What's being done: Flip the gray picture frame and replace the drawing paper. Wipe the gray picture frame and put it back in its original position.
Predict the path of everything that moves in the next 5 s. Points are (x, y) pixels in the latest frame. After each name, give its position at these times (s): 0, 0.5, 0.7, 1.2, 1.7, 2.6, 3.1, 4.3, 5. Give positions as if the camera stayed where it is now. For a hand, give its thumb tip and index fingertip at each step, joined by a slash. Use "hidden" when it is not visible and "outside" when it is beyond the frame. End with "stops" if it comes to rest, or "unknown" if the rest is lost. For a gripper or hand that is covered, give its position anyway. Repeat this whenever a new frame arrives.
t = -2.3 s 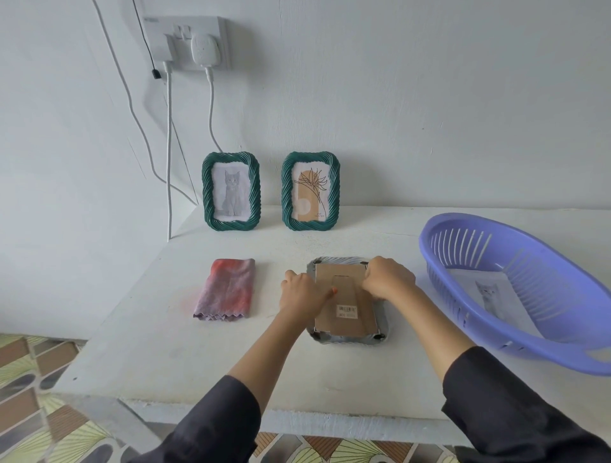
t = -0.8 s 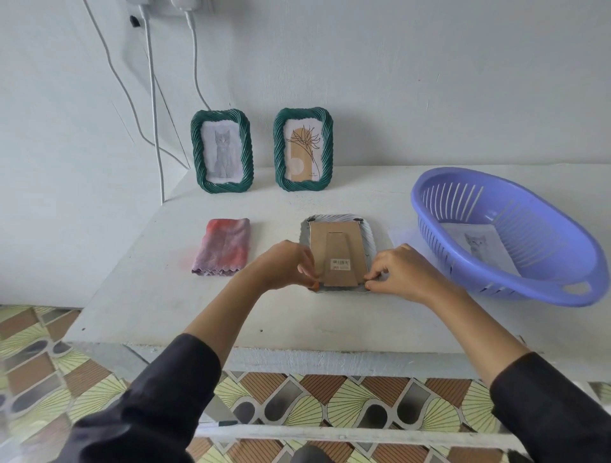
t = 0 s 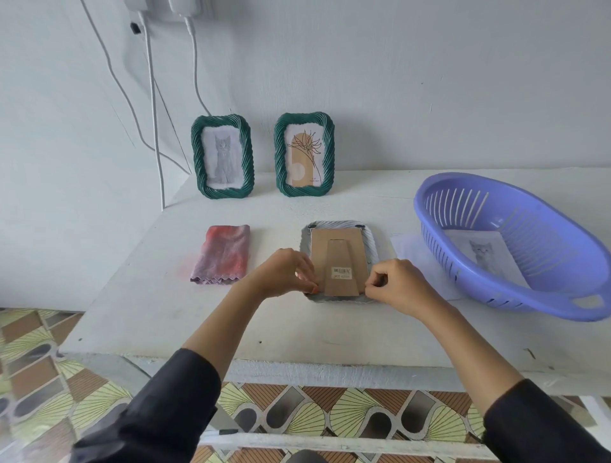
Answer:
gray picture frame: (339, 262) (341, 263) (341, 266) (342, 267) (341, 266) (342, 262) (344, 242) (319, 262) (319, 262)
red and purple cloth: (222, 255) (222, 255) (222, 255) (222, 255) (222, 255) (222, 255) (222, 255) (222, 255) (242, 238)
left hand: (315, 289)/(314, 284) (307, 224)/(308, 220) (314, 227)/(317, 223) (315, 227)/(316, 226) (317, 228)/(315, 230) (302, 246)/(304, 241) (315, 197)/(319, 185) (279, 235)/(268, 226) (261, 221)/(250, 240)
right hand: (370, 289)/(372, 294) (364, 223)/(361, 222) (360, 227)/(357, 226) (366, 228)/(357, 232) (368, 227)/(359, 232) (374, 263)/(371, 248) (332, 205)/(333, 214) (348, 248)/(351, 229) (334, 225)/(351, 211)

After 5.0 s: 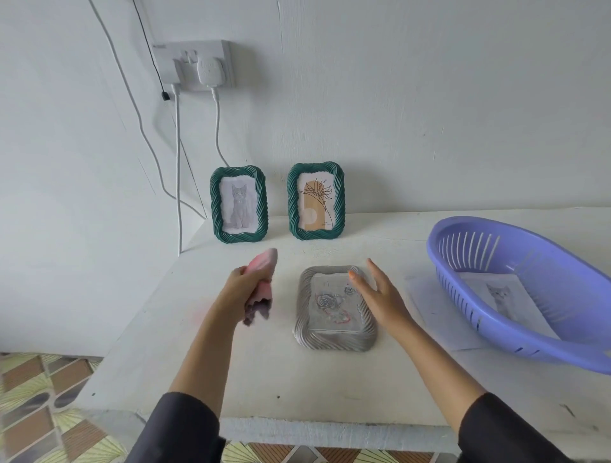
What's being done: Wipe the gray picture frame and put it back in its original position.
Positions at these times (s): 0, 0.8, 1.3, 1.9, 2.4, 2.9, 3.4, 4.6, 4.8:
gray picture frame: (335, 307) (339, 309) (337, 308) (337, 307) (338, 308) (336, 307) (339, 309) (338, 303) (342, 271)
red and purple cloth: (260, 284) (336, 285) (347, 289) (333, 297) (344, 282) (391, 262) (323, 286) (237, 294) (237, 294)
left hand: (278, 267)/(267, 286) (302, 291)/(306, 273) (302, 289)/(304, 276) (301, 289)/(304, 275) (303, 287)/(306, 275) (309, 270)/(302, 263) (328, 278)/(310, 256) (301, 296)/(303, 305) (313, 271)/(318, 261)
right hand: (350, 271)/(365, 255) (342, 292)/(313, 277) (354, 293)/(326, 281) (338, 299)/(308, 292) (347, 282)/(320, 272) (392, 269)/(383, 257) (361, 257)/(321, 278) (360, 307)/(363, 310) (369, 285)/(374, 275)

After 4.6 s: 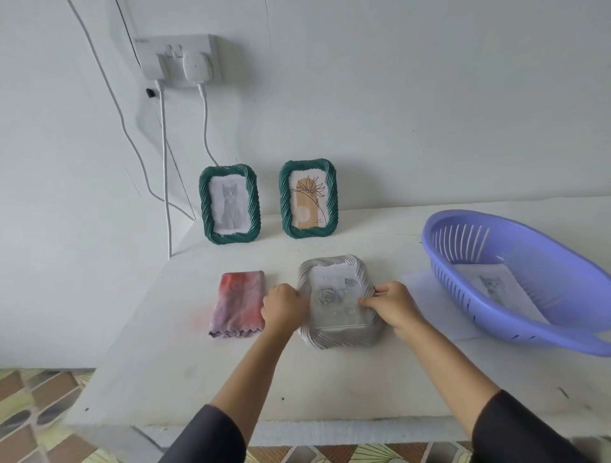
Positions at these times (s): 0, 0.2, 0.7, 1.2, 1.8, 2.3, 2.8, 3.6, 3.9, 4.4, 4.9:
gray picture frame: (338, 301) (342, 269) (402, 155) (392, 183) (389, 190) (392, 191) stops
left hand: (299, 296)/(301, 304) (310, 270)/(316, 260) (371, 175)/(362, 161) (373, 196)/(365, 186) (369, 203)/(364, 193) (373, 210)/(368, 194) (371, 214)/(368, 201) (369, 213)/(369, 202) (371, 211)/(366, 201) (371, 195)/(360, 184) (395, 249)/(395, 254)
right hand: (359, 304)/(362, 306) (367, 281)/(372, 271) (422, 168)/(419, 158) (409, 195)/(407, 186) (404, 201)/(403, 192) (410, 204)/(408, 195) (415, 209)/(410, 203) (416, 210)/(411, 206) (417, 209)/(412, 206) (447, 183)/(444, 176) (443, 217)/(440, 206)

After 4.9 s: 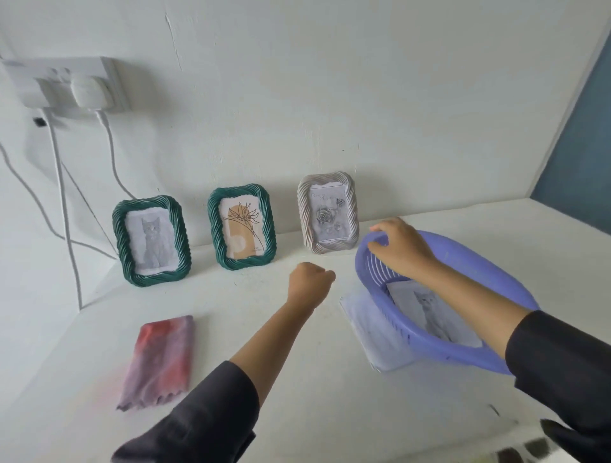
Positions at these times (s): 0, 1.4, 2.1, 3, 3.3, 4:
white drawing paper sheets: (377, 334) (383, 325) (381, 324) (369, 238) (412, 239) (423, 305)
left hand: (330, 276)/(330, 282) (380, 317)/(380, 320) (378, 323)/(372, 320) (376, 241)/(374, 239) (419, 249)/(408, 231) (373, 279)/(364, 259)
right hand: (372, 239)/(369, 227) (372, 294)/(362, 270) (373, 293)/(363, 270) (381, 234)/(373, 240) (428, 248)/(412, 237) (400, 300)/(447, 261)

